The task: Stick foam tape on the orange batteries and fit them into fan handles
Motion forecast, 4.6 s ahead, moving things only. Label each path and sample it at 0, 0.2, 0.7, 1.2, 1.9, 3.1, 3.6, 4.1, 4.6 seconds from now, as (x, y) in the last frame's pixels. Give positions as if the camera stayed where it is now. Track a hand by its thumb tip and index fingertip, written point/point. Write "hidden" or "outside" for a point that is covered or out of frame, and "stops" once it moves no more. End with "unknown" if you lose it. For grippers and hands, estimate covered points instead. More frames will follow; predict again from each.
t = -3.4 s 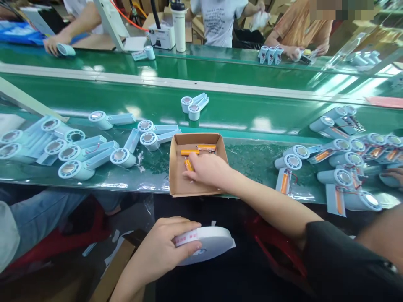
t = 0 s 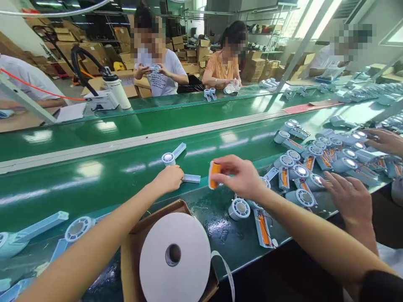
white foam tape roll: (174, 256) (174, 256) (174, 256) (174, 256) (174, 256) outside outside (142, 286) (171, 274)
orange battery: (215, 174) (199, 168) (203, 172) (201, 181) hidden (229, 158) stops
orange battery: hidden hidden hidden hidden hidden (151, 280) (168, 262) (192, 246) (232, 220)
light blue fan body: hidden (187, 178) (192, 182) (194, 180) (191, 173) (216, 155) stops
right hand: (213, 178)/(214, 167) (194, 172)/(193, 164) (198, 174)/(195, 169) (196, 186)/(196, 180) (197, 186)/(196, 182) outside/(150, 293) (163, 299)/(147, 266) (197, 278)/(171, 241) (231, 234)/(235, 203)

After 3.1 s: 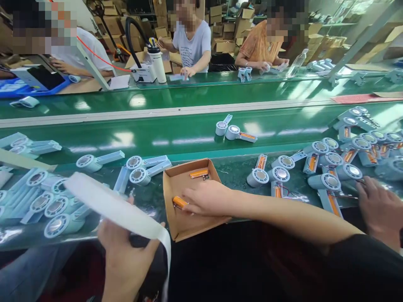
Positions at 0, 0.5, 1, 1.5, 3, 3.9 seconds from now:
white foam tape roll: (117, 207) (149, 209) (178, 198) (197, 198) (212, 185) (212, 185)
orange battery: (180, 202) (192, 193) (234, 177) (263, 170) (236, 135) (217, 146)
light blue fan body: (222, 127) (222, 127) (222, 127) (222, 127) (208, 148) (211, 145)
left hand: (152, 225)/(128, 202) (155, 229)/(152, 210) (162, 222)/(189, 200) (200, 222)/(209, 203) (204, 151)/(207, 153) (221, 143)/(217, 142)
right hand: (183, 220)/(181, 207) (197, 201)/(183, 185) (225, 187)/(207, 166) (252, 174)/(257, 159) (230, 143)/(226, 132) (215, 155)/(216, 151)

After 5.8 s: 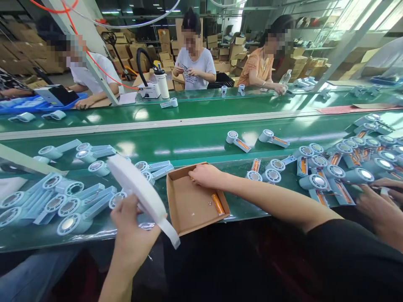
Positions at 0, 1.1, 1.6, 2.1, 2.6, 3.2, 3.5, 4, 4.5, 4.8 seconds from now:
white foam tape roll: (137, 188) (163, 191) (201, 192) (205, 180) stops
orange battery: hidden (210, 163) (250, 136) (233, 173) (252, 170) (273, 167) (251, 137) (214, 137) hidden hidden
light blue fan body: (150, 177) (150, 177) (150, 177) (150, 177) (150, 177) (157, 172) (201, 141) (206, 143) (207, 144) (216, 135)
left hand: (157, 214)/(141, 192) (160, 213)/(172, 192) (194, 220)/(200, 194) (214, 191)/(223, 187) (233, 196)/(230, 204) (162, 176)/(165, 172) (195, 147)/(199, 152) (205, 143)/(205, 146) (207, 141)/(209, 142) (201, 197)/(209, 179)
right hand: (195, 183)/(192, 181) (201, 185)/(198, 169) (254, 135)/(257, 125) (219, 196)/(217, 175) unknown

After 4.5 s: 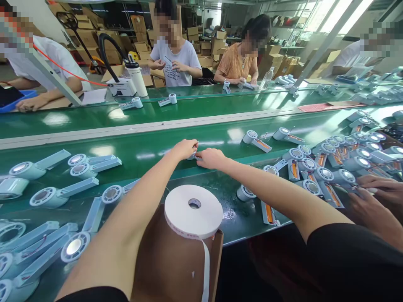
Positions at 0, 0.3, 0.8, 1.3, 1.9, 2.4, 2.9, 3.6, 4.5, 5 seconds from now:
white foam tape roll: (194, 208) (195, 209) (152, 209) (156, 214) (160, 219) (166, 208) (176, 213) (189, 220) stops
orange battery: (212, 237) (212, 237) (212, 237) (206, 220) (199, 202) (224, 205) (227, 197) (282, 179) (206, 147) (207, 151)
light blue fan body: (194, 155) (204, 143) (216, 158) (240, 148) stops
light blue fan body: (115, 194) (115, 194) (115, 194) (115, 194) (115, 194) (115, 194) (118, 193) (122, 193) (195, 153) (198, 151)
left hand: (194, 149)/(197, 149) (191, 229)/(199, 200) (155, 256)/(149, 209) unknown
right hand: (198, 161)/(197, 159) (209, 149)/(209, 142) (219, 156)/(224, 158) (199, 223)/(195, 221) (196, 218)/(194, 205) (216, 223)/(234, 213) (223, 197)/(211, 183) (278, 182)/(277, 170) (202, 149)/(200, 145) (205, 157)/(203, 154)

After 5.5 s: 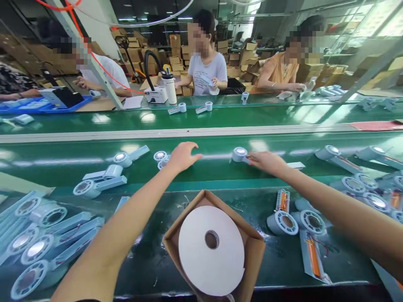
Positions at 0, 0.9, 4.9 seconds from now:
small cardboard tray: (213, 250) (213, 250) outside
pair of light blue fan bodies: (162, 159) (184, 166) hidden
light blue fan body: (124, 159) (145, 211) hidden
left hand: (200, 154)/(197, 148) (148, 217)/(151, 201) unknown
right hand: (246, 161)/(250, 162) (202, 171)/(194, 159) outside

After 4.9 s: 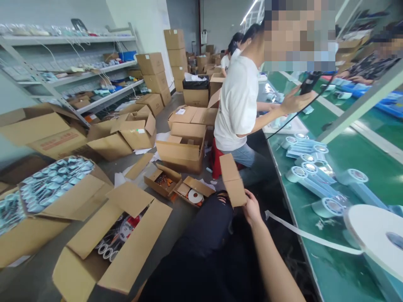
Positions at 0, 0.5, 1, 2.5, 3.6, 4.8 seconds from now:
small cardboard tray: (233, 180) (231, 191) (200, 181) hidden hidden hidden
right hand: (240, 195)/(241, 190) (238, 205)/(240, 205) (206, 182)/(207, 182) (166, 187)/(164, 187) unknown

